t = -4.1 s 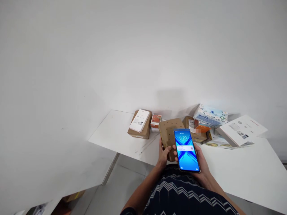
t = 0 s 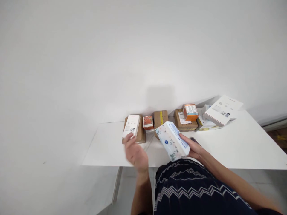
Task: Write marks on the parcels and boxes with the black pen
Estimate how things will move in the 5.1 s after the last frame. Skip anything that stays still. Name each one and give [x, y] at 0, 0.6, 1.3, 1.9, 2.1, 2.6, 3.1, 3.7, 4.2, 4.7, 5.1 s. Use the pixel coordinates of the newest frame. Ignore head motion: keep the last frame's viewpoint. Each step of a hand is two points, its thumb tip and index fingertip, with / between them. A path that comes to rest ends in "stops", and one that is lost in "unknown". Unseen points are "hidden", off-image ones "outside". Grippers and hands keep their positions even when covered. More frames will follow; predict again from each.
blue and white tissue pack: [172, 140] [170, 145] [165, 135] [169, 133] [168, 132] [168, 132] [166, 135] [158, 135] [156, 136] [158, 135] [164, 135]
black pen: hidden hidden [180, 151] [180, 151] [180, 151] [180, 151] [180, 151] [180, 151] [180, 146] [182, 139] [190, 136]
left hand: [139, 141]/[135, 134] [158, 145]/[159, 127] [156, 135]/[149, 126] [154, 136]/[152, 128] [154, 135]/[152, 128] [162, 144]/[152, 125] [171, 142]/[150, 128] [150, 132]/[158, 130] [149, 133]/[156, 129] [151, 134]/[158, 129] [156, 134]/[163, 131]
right hand: [178, 134]/[172, 139] [174, 144]/[164, 151] [176, 139]/[176, 125] [181, 133]/[177, 124] [180, 134]/[177, 124] [180, 132]/[176, 132] [174, 138]/[167, 145] [176, 146]/[174, 147] [181, 148]/[178, 147] [180, 138]/[179, 138] [192, 129]/[186, 132]

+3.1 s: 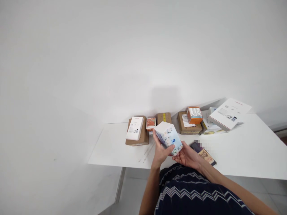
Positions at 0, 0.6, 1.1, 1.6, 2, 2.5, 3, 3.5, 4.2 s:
blue and white tissue pack: [168, 138] [161, 138] [159, 138] [161, 137] [166, 138] [169, 139] [169, 139] [167, 139] [166, 139]
black pen: [182, 154] [182, 154] [183, 149] [184, 143] [187, 143] [172, 161] [175, 158] [194, 146] [177, 147]
left hand: [173, 145]/[153, 130] [153, 134]/[160, 132] [152, 135]/[159, 131] [153, 136]/[160, 131] [159, 136]/[166, 133] [162, 138]/[168, 137] [161, 139]/[168, 136] [159, 138]/[167, 134] [158, 138]/[165, 133]
right hand: [177, 141]/[170, 148] [179, 149]/[177, 150] [185, 151]/[181, 150] [184, 141]/[182, 141] [195, 133]/[189, 135] [173, 147]/[170, 147] [172, 148]/[168, 149] [186, 136]/[184, 137] [187, 149]/[188, 149]

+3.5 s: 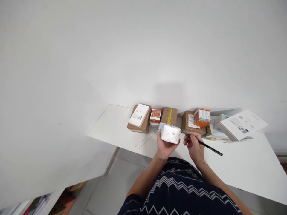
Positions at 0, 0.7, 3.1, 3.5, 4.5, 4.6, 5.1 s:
smartphone: [200, 155] [200, 155] [177, 149] [178, 149] [200, 153] [200, 153] [202, 158]
blue and white tissue pack: [170, 133] [169, 132] hidden [171, 128] [169, 115] [169, 114] [168, 113]
black pen: [204, 145] [185, 146] stops
right hand: [192, 134]/[188, 135] [184, 148]/[185, 148] [180, 140]/[166, 141] [180, 140]/[166, 142] [197, 152]/[200, 146] [197, 153]/[199, 147] [197, 131]/[200, 124]

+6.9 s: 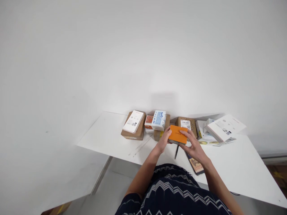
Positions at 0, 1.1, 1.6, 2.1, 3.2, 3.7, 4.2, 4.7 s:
black pen: [177, 151] [177, 151] [177, 151] [177, 151] [177, 151] [177, 151] [178, 147] [185, 133]
small orange printed box: [178, 135] [178, 135] [176, 132] [178, 133] [179, 135] [172, 137] [166, 132] [165, 132]
left hand: [170, 130]/[173, 127] [167, 132]/[177, 134] [171, 137]/[170, 127] [172, 138]/[171, 128] [168, 132]/[167, 127] [165, 131]/[170, 131] [159, 129]/[167, 130] [158, 129]/[167, 129]
right hand: [181, 143]/[179, 131] [184, 131]/[183, 125] [180, 133]/[182, 124] [180, 133]/[182, 126] [185, 131]/[180, 130] [180, 134]/[176, 134] [178, 152]/[177, 149] [185, 137]/[189, 141]

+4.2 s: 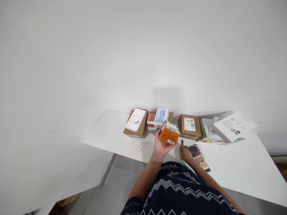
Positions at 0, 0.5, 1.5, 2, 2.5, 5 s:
smartphone: [200, 158] [200, 158] [200, 158] [200, 158] hidden [174, 156]
black pen: [182, 148] [192, 139] [188, 155] [186, 153] hidden hidden
right hand: [181, 151]/[180, 147] [189, 137]/[193, 141] [176, 143]/[174, 140] [175, 142]/[174, 140] unknown

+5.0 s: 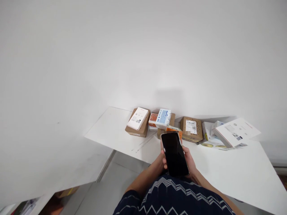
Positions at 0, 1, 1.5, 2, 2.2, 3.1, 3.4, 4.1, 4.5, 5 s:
smartphone: [175, 154] [174, 151] [176, 150] [192, 140] [196, 144] [202, 160] [202, 162] stops
small orange printed box: hidden [175, 133] [172, 136] [170, 138] [168, 140] [165, 113] stops
brown carton with white shipping label: [191, 130] [191, 130] [191, 130] [191, 130] [191, 130] [191, 130] [191, 130] [191, 130] [191, 132] [193, 135]
right hand: [179, 145]/[165, 145] [180, 144]/[165, 145] [182, 144]/[166, 144] [196, 144]/[182, 140] [200, 146]/[188, 143] [197, 161]/[200, 157] [196, 148]/[198, 144] [183, 131]/[191, 127] [189, 137]/[195, 131] [220, 141]/[204, 136]

